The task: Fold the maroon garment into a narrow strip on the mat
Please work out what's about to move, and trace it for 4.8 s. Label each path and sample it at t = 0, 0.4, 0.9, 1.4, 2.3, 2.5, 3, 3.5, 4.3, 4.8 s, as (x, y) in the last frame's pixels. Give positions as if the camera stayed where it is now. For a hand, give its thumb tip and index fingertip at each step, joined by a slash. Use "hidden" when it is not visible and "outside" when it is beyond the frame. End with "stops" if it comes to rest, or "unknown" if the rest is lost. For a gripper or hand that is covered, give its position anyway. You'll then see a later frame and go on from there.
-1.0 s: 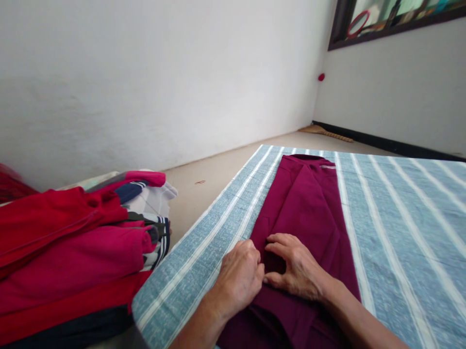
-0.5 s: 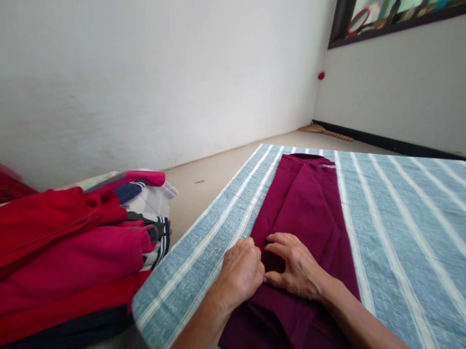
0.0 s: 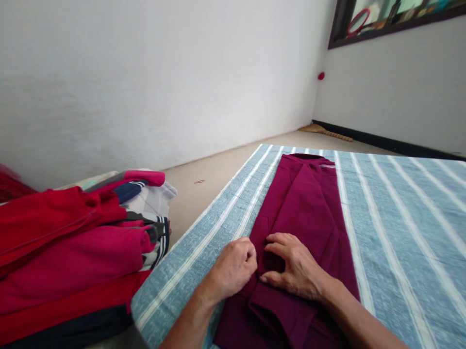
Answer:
left hand: (251, 255)/(254, 267) (246, 254)/(250, 264) (249, 265)/(256, 273) (251, 260)/(256, 272) (216, 232)/(221, 232) (246, 271)/(252, 279) (253, 279)/(260, 284) (244, 269)/(252, 277) (245, 267)/(243, 268) (243, 261)/(247, 269)

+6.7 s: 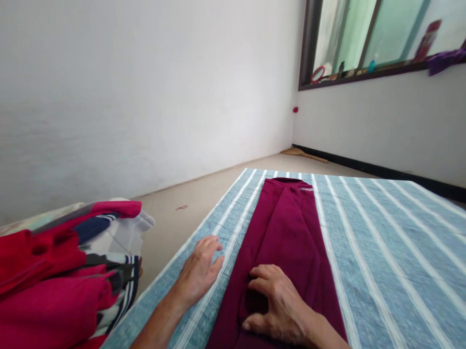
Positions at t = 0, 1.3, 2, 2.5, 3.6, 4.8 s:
maroon sweatshirt: (285, 252) (279, 216) (282, 212) (283, 212) (285, 238) (285, 238)
left hand: (221, 255)/(224, 252) (291, 234)/(292, 222) (273, 195)/(273, 197) (274, 194)/(277, 197) (221, 196)/(221, 201) (299, 226)/(299, 218)
right hand: (242, 337)/(245, 296) (274, 241)/(273, 247) (284, 235)/(282, 237) (284, 236)/(282, 236) (284, 236)/(280, 237) (286, 248)/(285, 246)

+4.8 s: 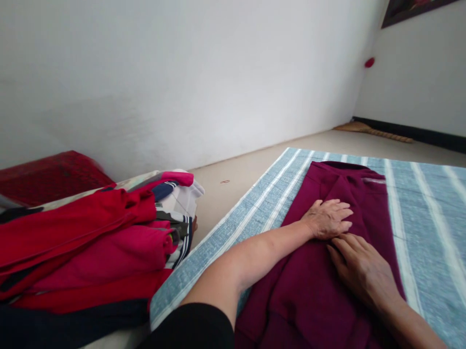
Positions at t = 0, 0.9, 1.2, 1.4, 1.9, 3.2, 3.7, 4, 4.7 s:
left hand: (353, 225)/(354, 213) (349, 220)/(352, 211) (348, 219)/(351, 210) stops
right hand: (331, 248)/(329, 244) (330, 241)/(329, 244) (330, 241)/(329, 245) (329, 240)/(328, 244) stops

